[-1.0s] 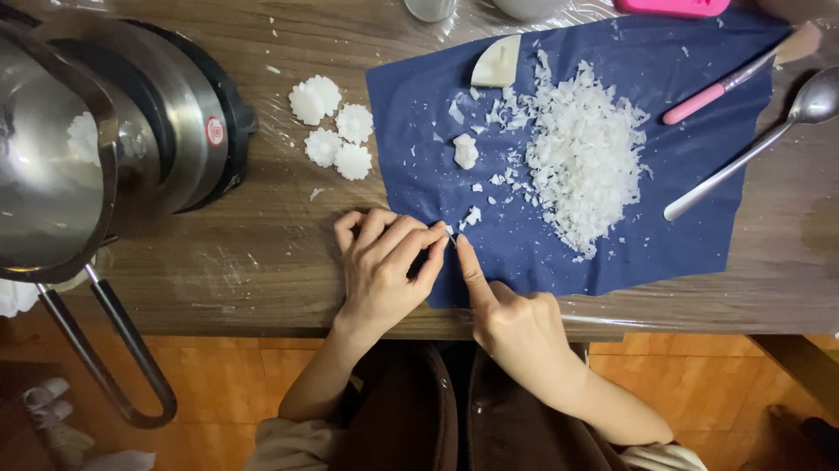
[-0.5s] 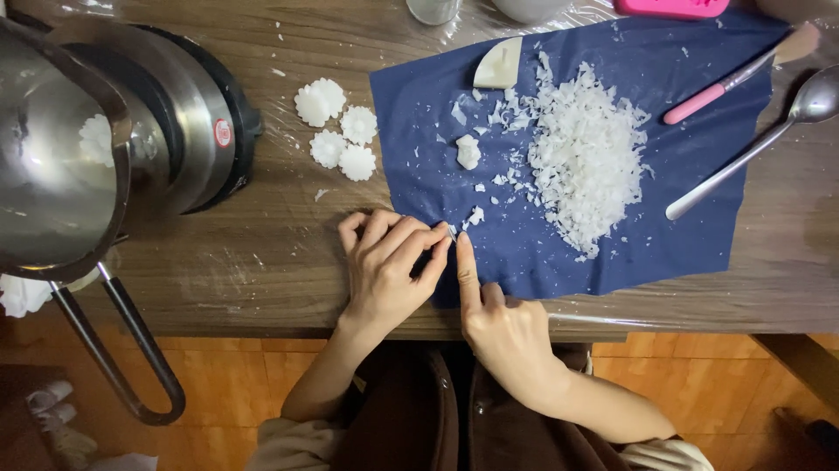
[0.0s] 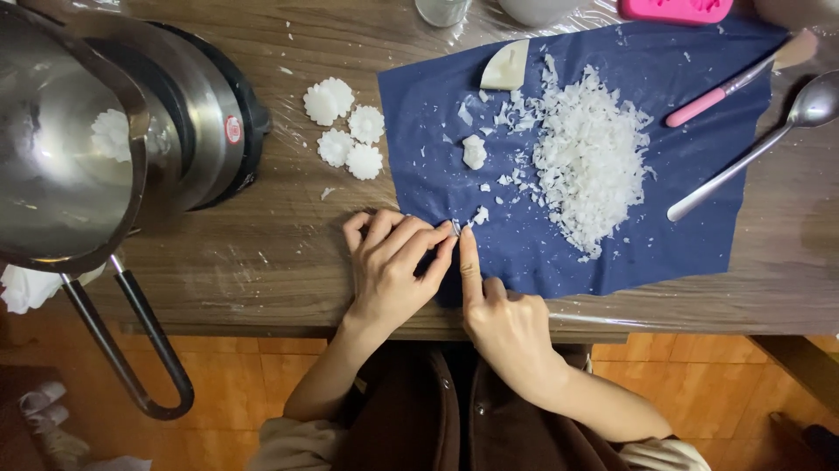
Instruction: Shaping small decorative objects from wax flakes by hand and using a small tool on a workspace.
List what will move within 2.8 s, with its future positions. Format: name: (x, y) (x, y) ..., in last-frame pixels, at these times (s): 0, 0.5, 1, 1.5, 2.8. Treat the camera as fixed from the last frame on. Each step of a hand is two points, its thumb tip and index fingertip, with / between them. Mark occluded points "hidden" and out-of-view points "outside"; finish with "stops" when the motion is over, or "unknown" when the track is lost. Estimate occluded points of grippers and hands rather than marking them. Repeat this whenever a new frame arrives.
small metal craft knife: (460, 235) (467, 238) (467, 249) (469, 243) (471, 250)
right hand: (493, 282)/(469, 234) (493, 275)/(468, 236) (510, 289)/(474, 250) (518, 286)/(478, 243) (512, 290)/(481, 251)

